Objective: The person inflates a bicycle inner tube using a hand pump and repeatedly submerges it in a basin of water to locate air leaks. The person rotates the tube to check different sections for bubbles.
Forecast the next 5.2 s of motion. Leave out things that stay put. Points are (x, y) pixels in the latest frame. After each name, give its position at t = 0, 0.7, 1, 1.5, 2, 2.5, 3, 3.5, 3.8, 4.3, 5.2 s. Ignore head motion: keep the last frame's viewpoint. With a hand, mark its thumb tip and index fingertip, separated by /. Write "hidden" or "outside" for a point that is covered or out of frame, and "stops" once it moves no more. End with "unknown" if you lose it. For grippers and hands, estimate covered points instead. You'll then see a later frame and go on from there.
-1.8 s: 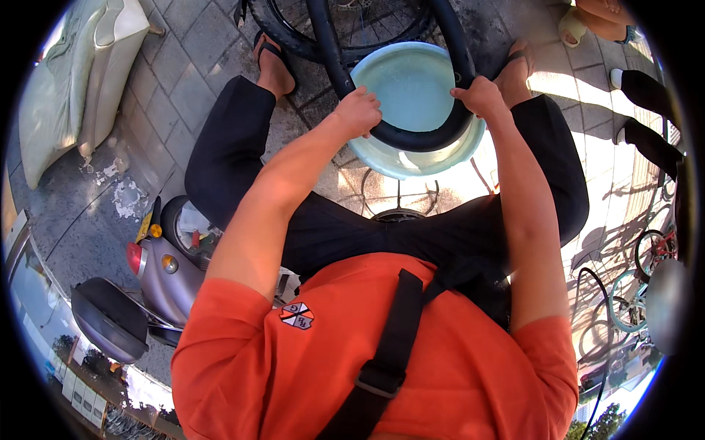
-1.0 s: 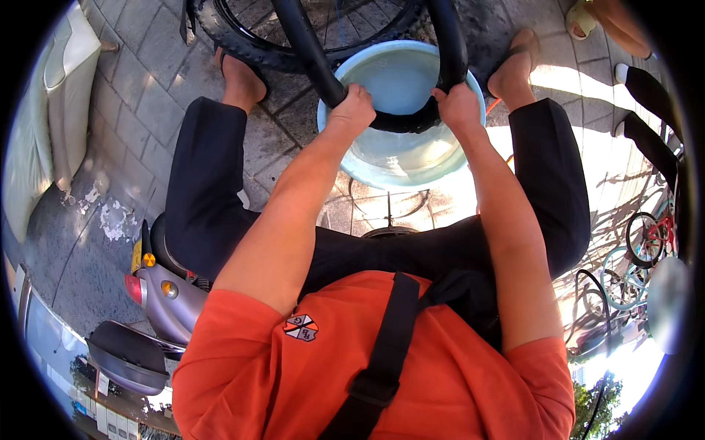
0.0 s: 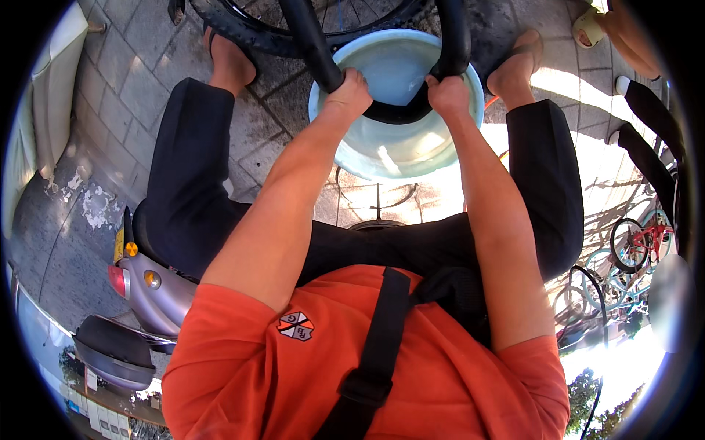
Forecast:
black bicycle inner tube: (397, 113) (410, 112) (415, 111) (415, 113) (416, 113) (416, 112) (415, 112) (415, 111) (415, 112) (406, 114) (364, 121)
left hand: (353, 96)/(351, 90) (360, 93)/(357, 87) (365, 91)/(363, 86) (367, 92)/(366, 87) (367, 94)/(363, 88) (366, 92)/(364, 86) (365, 91)/(364, 85) (366, 92)/(362, 85) (364, 91)/(364, 85) (359, 93)/(357, 87) (297, 42)/(273, 20)
right hand: (427, 76)/(444, 83) (434, 78)/(447, 91) (437, 79)/(449, 91) (437, 79)/(448, 90) (437, 79)/(447, 91) (437, 79)/(446, 89) (436, 78)/(446, 88) (435, 78)/(445, 89) (435, 78)/(445, 90) (433, 78)/(443, 92) (461, 46)/(480, 48)

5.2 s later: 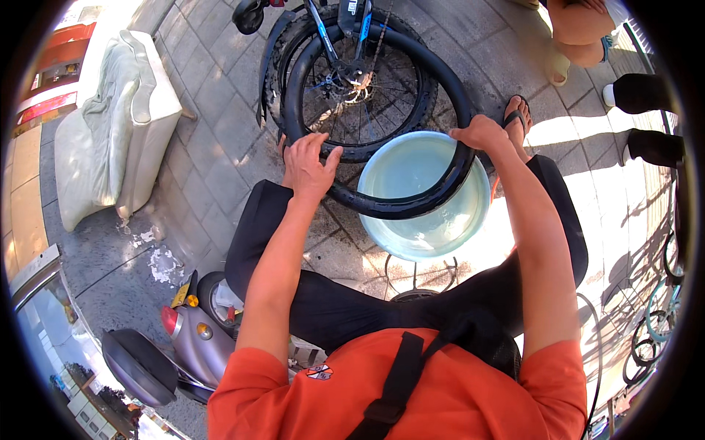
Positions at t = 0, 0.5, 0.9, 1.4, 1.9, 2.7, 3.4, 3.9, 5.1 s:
black bicycle inner tube: (394, 208) (396, 212) (417, 190) (433, 204) (419, 222) (424, 207) (425, 209) (428, 209) (435, 211)
left hand: (342, 152)/(325, 137) (299, 114)/(281, 101) (309, 53)/(296, 40) (323, 73)/(300, 70) (375, 192)/(370, 202) (395, 195)/(389, 204) (394, 195)/(383, 200) (395, 194)/(389, 201) (400, 196)/(394, 200)
right hand: (454, 135)/(473, 131) (426, 69)/(436, 53) (478, 110)/(489, 94) (487, 134)/(500, 117) (459, 162)/(472, 170) (450, 179)/(464, 184) (447, 176)/(457, 183) stops

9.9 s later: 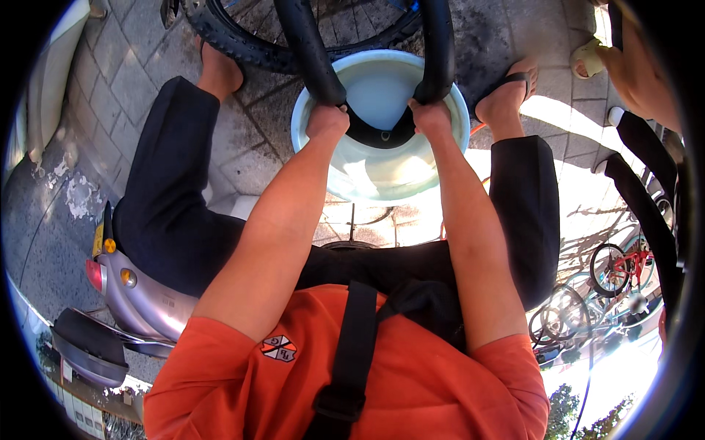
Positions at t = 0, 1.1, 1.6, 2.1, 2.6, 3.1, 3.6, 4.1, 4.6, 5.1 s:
black bicycle inner tube: (382, 137) (383, 137) (383, 138) (382, 138) (384, 150) (358, 142) (338, 126) (306, 72) (225, 33) (210, 60)
left hand: (345, 109)/(334, 108) (344, 109)/(333, 109) (342, 106)/(331, 110) (345, 108)/(331, 107) (353, 117)/(344, 128) (307, 117)/(302, 122) (286, 83)/(288, 92) (209, 45)/(223, 53) (107, 10)/(131, 23) (76, 58)/(96, 57)
right hand: (408, 101)/(416, 107) (408, 100)/(416, 107) (409, 100)/(416, 105) (409, 100)/(417, 107) (410, 117)/(420, 128) (418, 121)/(422, 137) (405, 182)/(424, 151) (388, 175)/(392, 156) (482, 187)/(498, 157) (553, 149)/(555, 135)

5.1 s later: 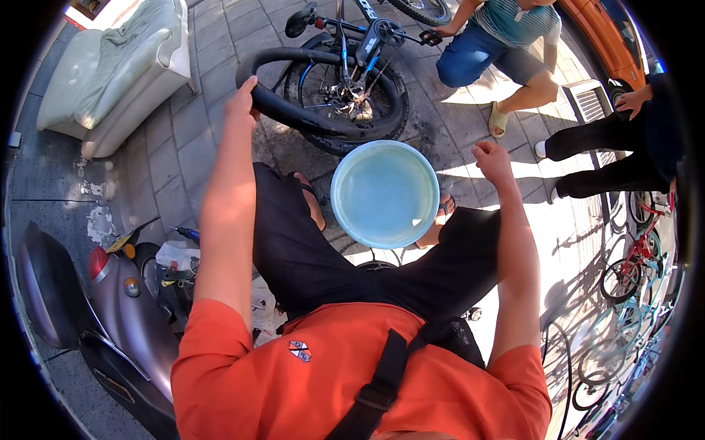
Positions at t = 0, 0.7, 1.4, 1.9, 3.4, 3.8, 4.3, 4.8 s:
black bicycle inner tube: (308, 121) (313, 124) (314, 130) (317, 132) (359, 108) (358, 111) (351, 108) (370, 109)
left hand: (256, 75)/(254, 88) (253, 70)/(251, 80) (261, 84)/(258, 92) (268, 80)/(263, 93) (333, 66)/(327, 77) (335, 75)/(329, 90) (335, 70)/(328, 78) (345, 70)/(335, 79)
right hand: (475, 150)/(476, 149) (478, 146)/(481, 137) (459, 147)/(463, 144) (455, 154)/(459, 149) (393, 143)/(387, 120) (393, 142)/(396, 125) (374, 139)/(382, 116) (425, 116)/(424, 97)

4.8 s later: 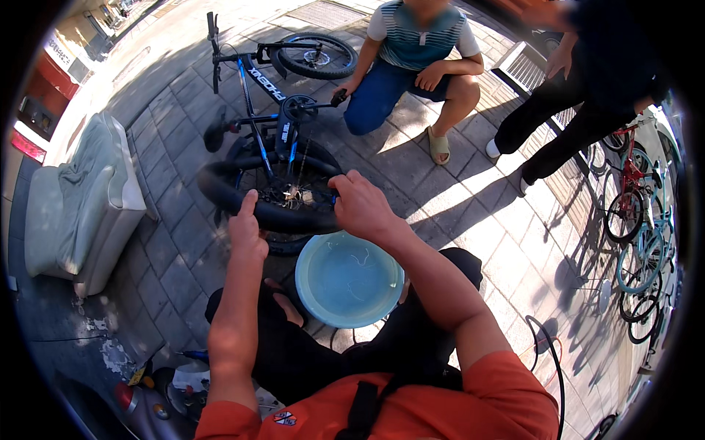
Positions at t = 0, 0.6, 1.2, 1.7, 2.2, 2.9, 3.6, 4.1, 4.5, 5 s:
black bicycle inner tube: (289, 220) (293, 223) (272, 227) (266, 204) (273, 170) (275, 171) (273, 173) (274, 171) (277, 170) (284, 173)
left hand: (253, 190)/(251, 198) (253, 194)/(251, 199) (224, 198)/(227, 209) (217, 176)/(225, 189) (270, 172)/(277, 167) (291, 177)/(292, 174) (304, 182)/(306, 177) (301, 179)/(303, 173) (298, 176)/(301, 170) (290, 174)/(299, 172)
right hand: (341, 206)/(335, 185) (384, 211)/(381, 193) (377, 228)/(378, 211) (374, 231)/(374, 215) (332, 202)/(324, 175) (325, 186)/(322, 169) (324, 202)/(319, 185) (317, 204)/(313, 178) (309, 191)/(307, 178) (314, 184)/(317, 180)

